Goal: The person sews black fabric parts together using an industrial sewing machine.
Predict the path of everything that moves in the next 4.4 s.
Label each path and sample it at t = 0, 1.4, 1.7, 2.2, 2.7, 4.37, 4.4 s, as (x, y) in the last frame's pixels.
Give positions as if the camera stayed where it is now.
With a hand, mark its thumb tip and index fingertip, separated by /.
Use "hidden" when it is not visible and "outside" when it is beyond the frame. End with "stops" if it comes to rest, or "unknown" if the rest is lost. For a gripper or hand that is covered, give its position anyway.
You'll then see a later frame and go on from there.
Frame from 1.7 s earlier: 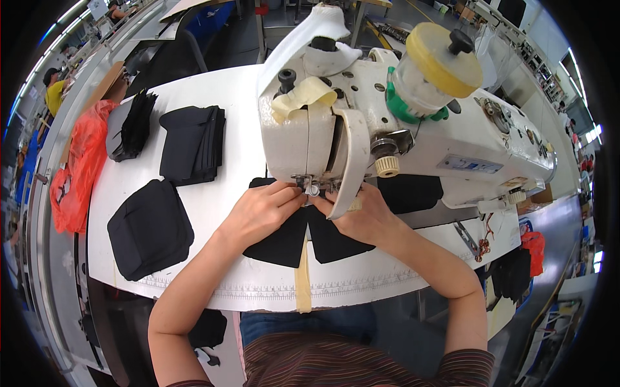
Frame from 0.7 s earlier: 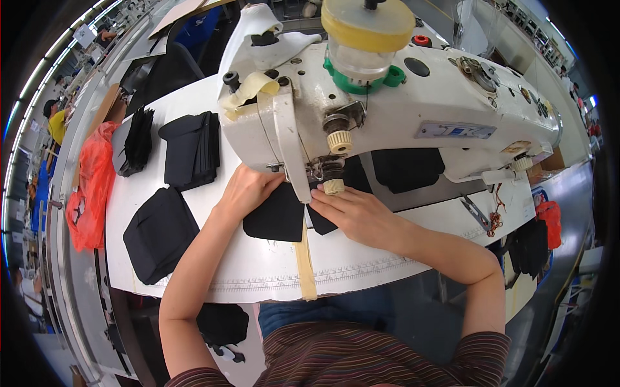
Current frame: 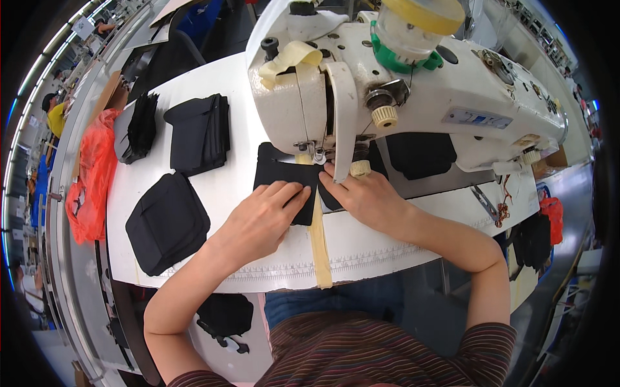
black fabric panel with tab: (285, 190) (286, 183) (288, 178) (287, 173) (285, 168) hidden hidden
black fabric panel with tab: (350, 182) (350, 181) (353, 178) (355, 171) (353, 165) (347, 145) (348, 145)
left hand: (282, 222)/(306, 188) (303, 195)/(313, 173) (307, 200)/(313, 186) (308, 199)/(319, 185) (306, 202)/(315, 192) (273, 172)/(282, 161) (264, 163)/(271, 151)
right hand: (341, 193)/(328, 174) (344, 192)/(331, 178) (343, 200)/(333, 190) (343, 197)/(333, 186) (348, 200)/(334, 189) (430, 167)/(426, 151) (429, 168)/(426, 151)

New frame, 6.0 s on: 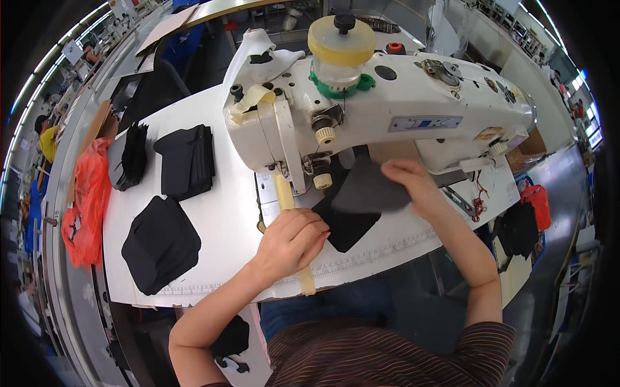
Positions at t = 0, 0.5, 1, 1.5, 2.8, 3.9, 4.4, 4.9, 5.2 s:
black fabric panel with tab: (344, 221) (357, 204) (348, 211) (343, 230) (340, 221) (330, 217) stops
black fabric panel with tab: hidden hidden (184, 157) (182, 156) (186, 160) (256, 226) (268, 223) stops
black fabric panel with tab: (368, 189) (389, 161) (399, 159) stops
left hand: (322, 233)/(327, 225) (355, 223)/(360, 215) (288, 201)/(289, 193) (193, 160)/(184, 151) (211, 175)/(214, 161) (269, 210)/(274, 194) (286, 199)/(290, 187) (288, 198)/(292, 185) (289, 198)/(293, 183)
right hand: (383, 174)/(377, 175) (402, 172)/(396, 163) (346, 176)/(346, 161) (337, 208)/(324, 190) (325, 198)/(314, 189) (315, 196)/(303, 185) (316, 195)/(305, 190) (314, 194)/(312, 190) (315, 194)/(310, 189)

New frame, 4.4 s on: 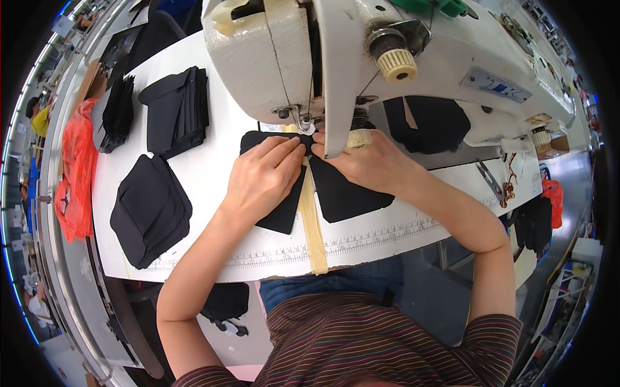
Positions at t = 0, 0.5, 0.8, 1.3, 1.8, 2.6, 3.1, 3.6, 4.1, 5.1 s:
black fabric panel with tab: (349, 189) (350, 189) (349, 189) (350, 187) (350, 184) (349, 186) (350, 187) (350, 183) (346, 175) (343, 162)
black fabric panel with tab: (273, 192) (278, 194) (279, 194) (279, 194) (278, 193) (278, 196) (278, 197) (278, 197) (272, 184) (256, 160)
left hand: (296, 160)/(302, 146) (298, 159)/(304, 143) (299, 159)/(306, 141) (301, 155)/(305, 140) (297, 158)/(304, 145) (292, 162)/(301, 149) (294, 161)/(303, 147) (289, 163)/(305, 148) (282, 152)/(293, 140) (266, 107)/(264, 81)
right hand: (332, 156)/(319, 150) (331, 156)/(328, 151) (331, 156)/(326, 150) (331, 153)/(322, 145) (333, 156)/(322, 146) (334, 158)/(327, 150) (333, 158)/(327, 150) (334, 157)/(322, 148) (338, 165)/(324, 151) (334, 177)/(316, 154)

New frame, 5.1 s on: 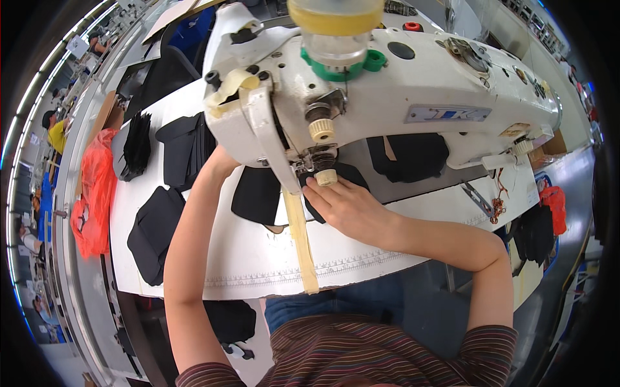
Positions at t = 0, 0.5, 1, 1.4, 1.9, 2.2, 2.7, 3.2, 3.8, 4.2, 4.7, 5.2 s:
black fabric panel with tab: (335, 193) (337, 189) (338, 189) (338, 189) (337, 186) (338, 183) (339, 175) (337, 170) (338, 168) (336, 165) (339, 144) hidden
black fabric panel with tab: (260, 193) (270, 191) (276, 193) (277, 193) (276, 192) (276, 185) (275, 179) (273, 177) (269, 167) (258, 159) hidden hidden
black fabric panel with tab: (415, 157) (415, 157) (415, 157) (415, 157) (415, 157) (415, 157) (415, 157) (415, 157) (415, 157) (415, 157) (414, 153) (400, 160)
left hand: (268, 147)/(266, 124) (271, 221)/(290, 185) (285, 210)/(300, 180) (291, 205)/(303, 178) (293, 200)/(297, 180) (299, 210)/(305, 199) (298, 203)/(304, 193) (294, 208)/(304, 197) (288, 199)/(300, 187) (283, 188)/(293, 175) (269, 177)/(278, 167) (247, 125)/(240, 119)
right hand: (327, 207)/(311, 187) (327, 198)/(313, 180) (328, 194)/(324, 190) (327, 194)/(318, 184) (331, 196)/(320, 185) (334, 208)/(324, 201) (329, 201)/(318, 194) (338, 202)/(322, 192) (335, 192)/(318, 187) (338, 186)/(323, 178) (432, 184)/(427, 144) (420, 158)/(439, 140)

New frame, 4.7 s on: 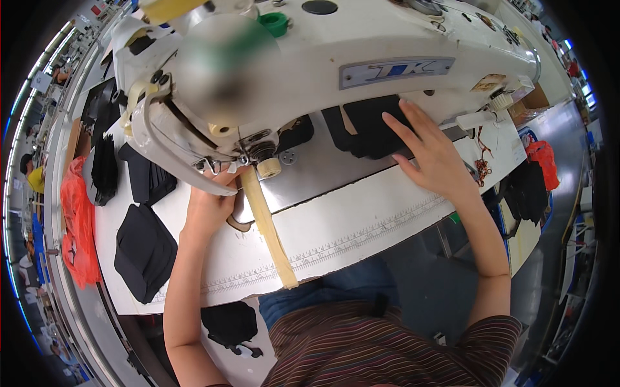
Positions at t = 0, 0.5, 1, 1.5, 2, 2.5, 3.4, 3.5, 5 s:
black fabric panel with tab: (374, 128) (361, 138) (373, 172) (343, 189) (313, 204) (286, 217) (296, 218) (299, 217) (314, 228)
brown cardboard piece: hidden hidden (365, 118) (365, 118) (365, 118) (365, 118) (455, 276) (414, 250) hidden
left hand: (228, 179)/(236, 167) (201, 130)/(193, 125) (113, 264)/(97, 261) (289, 286)/(285, 256) (315, 294)/(311, 271) (292, 227)/(271, 174) (276, 209)/(269, 185) (279, 199)/(275, 173) (152, 179)/(147, 171)
right hand: (401, 157)/(388, 116) (383, 132)/(402, 109) (407, 154)/(411, 143) (339, 298)/(332, 299) (320, 292)/(317, 287) (333, 168)/(328, 155) (462, 247)/(455, 242) (436, 240)/(432, 236) (311, 192)/(292, 181)

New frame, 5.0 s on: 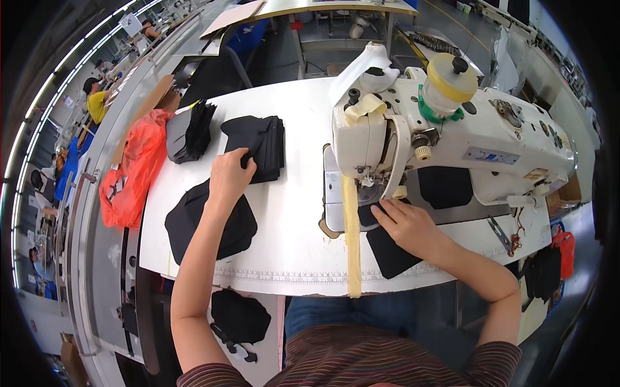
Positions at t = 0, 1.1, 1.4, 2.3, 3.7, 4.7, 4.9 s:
black fabric panel with tab: (391, 246) (392, 228) (388, 228) (384, 231) (386, 230) (385, 226) (385, 222)
black fabric panel with tab: (250, 147) (312, 232) (313, 229) (332, 229) (334, 226) (334, 223) (335, 216)
left hand: (252, 156)/(248, 148) (325, 229)/(322, 219) (319, 218)/(326, 203) (347, 202)/(355, 193) (342, 203)/(352, 194) (343, 203)/(354, 191) (340, 198)/(350, 188)
right hand: (391, 220)/(380, 206) (379, 208)/(372, 197) (375, 205)/(366, 191) (375, 205)/(369, 196) (377, 208)/(371, 199) (375, 202)/(369, 195) (373, 197)/(368, 192)

